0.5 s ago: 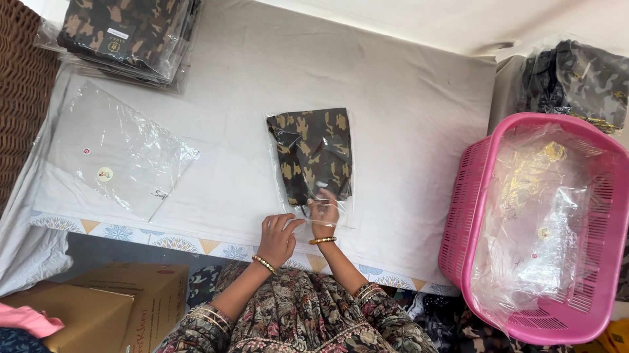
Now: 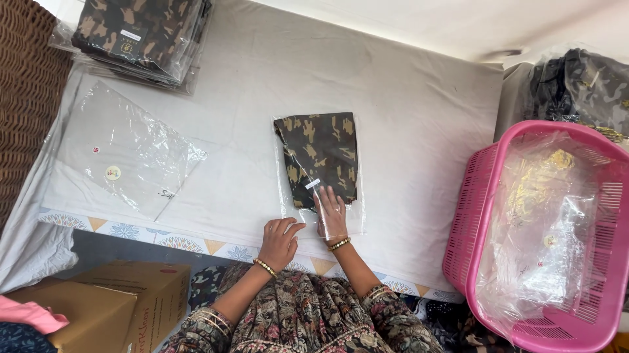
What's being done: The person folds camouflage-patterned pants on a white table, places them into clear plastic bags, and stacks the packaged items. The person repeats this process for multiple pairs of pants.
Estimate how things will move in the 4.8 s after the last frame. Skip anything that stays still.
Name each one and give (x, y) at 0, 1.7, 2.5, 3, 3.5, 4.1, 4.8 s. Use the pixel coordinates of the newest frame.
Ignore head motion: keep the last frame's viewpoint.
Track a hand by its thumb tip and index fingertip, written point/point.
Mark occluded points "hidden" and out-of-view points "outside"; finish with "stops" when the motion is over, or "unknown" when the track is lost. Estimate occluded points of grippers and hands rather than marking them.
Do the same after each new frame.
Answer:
left hand: (295, 237)/(303, 224) outside (292, 206)/(287, 207) (282, 198)/(281, 201) (287, 204)/(277, 206) (327, 184)/(331, 163) (330, 167)/(333, 142)
right hand: (323, 214)/(315, 193) (322, 224)/(325, 202) (358, 197)/(358, 200) (364, 195)/(363, 200) (360, 201)/(369, 207) (328, 203)/(338, 182) (324, 208)/(328, 187)

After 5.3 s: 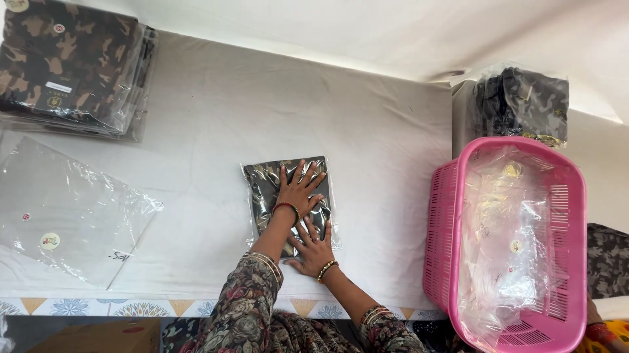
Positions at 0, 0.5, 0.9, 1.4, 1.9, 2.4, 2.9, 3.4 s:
camouflage pants in clear plastic bag: (290, 205) (291, 200) (291, 200) (288, 202) (288, 201) (289, 204) (292, 204) (196, 125)
left hand: (322, 194)/(324, 172) (300, 185)/(295, 159) (291, 184)/(281, 157) (300, 228)/(288, 204) (279, 227)/(260, 208) (258, 245)/(249, 244) (267, 230)/(263, 231) (146, 122)/(146, 115)
right hand: (284, 260)/(288, 232) (288, 254)/(293, 221) (293, 246)/(298, 213) (288, 191)/(292, 166) (312, 192)/(319, 174) (336, 230)/(335, 234) (325, 229)/(324, 226) (246, 135)/(244, 125)

